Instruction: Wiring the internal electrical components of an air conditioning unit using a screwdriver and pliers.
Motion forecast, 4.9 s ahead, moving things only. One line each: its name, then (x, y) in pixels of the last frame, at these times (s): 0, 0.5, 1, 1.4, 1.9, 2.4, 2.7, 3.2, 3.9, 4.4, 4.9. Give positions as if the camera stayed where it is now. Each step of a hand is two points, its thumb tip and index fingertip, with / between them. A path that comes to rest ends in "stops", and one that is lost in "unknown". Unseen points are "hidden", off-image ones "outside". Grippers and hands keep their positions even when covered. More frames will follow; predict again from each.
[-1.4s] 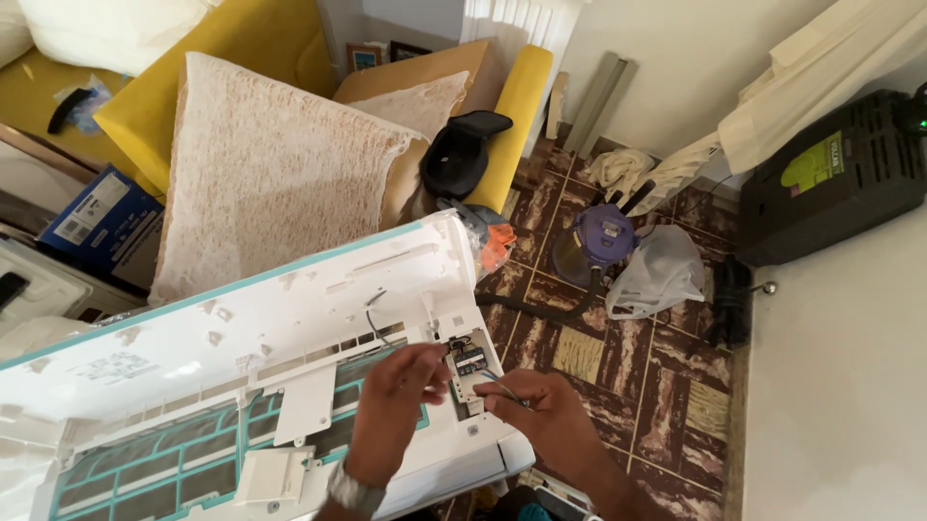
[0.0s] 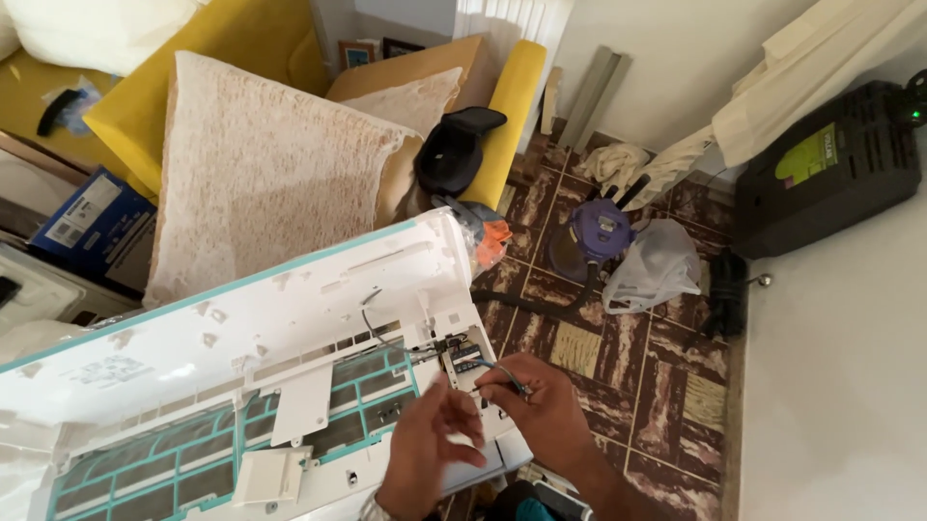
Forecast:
black cable with colored wire ends: (507, 379) (508, 376) (508, 373) (483, 374) (493, 368) (499, 369) (496, 369) (500, 369) (502, 366) (491, 365) (449, 339)
left hand: (438, 368)/(478, 411) (464, 393)/(469, 403) (460, 390)/(468, 389) (457, 359)/(460, 366) (442, 394)/(463, 380) (459, 400)/(465, 416) (464, 405)/(459, 406) (463, 405)/(461, 400) (458, 403)/(461, 400) (454, 378)/(462, 363) (457, 357)/(467, 359)
right hand: (483, 383)/(481, 385) (482, 383)/(482, 383) (484, 380)/(479, 381) (491, 391)/(461, 402) (475, 395)/(462, 390) (479, 396)/(471, 396) (474, 397)/(465, 398) (476, 396)/(468, 396) (479, 394)/(468, 396) (503, 376)/(496, 355) (453, 350)/(457, 338)

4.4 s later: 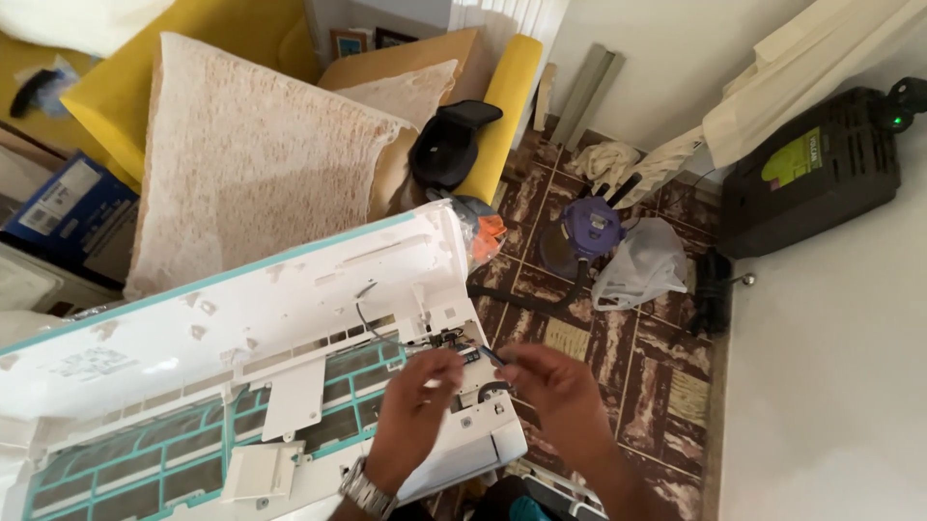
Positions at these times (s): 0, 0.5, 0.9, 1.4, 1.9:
black cable with colored wire ends: (492, 362) (449, 334) (456, 346) (465, 366) (469, 367)
left hand: (455, 374)/(463, 359) (456, 353)/(465, 355) (468, 367)/(462, 370) (478, 383)/(472, 383) (457, 356)/(467, 355)
right hand: (505, 372)/(498, 351) (455, 346)/(459, 333) (455, 336)/(467, 332) (467, 343)/(469, 353) (479, 335)/(477, 337)

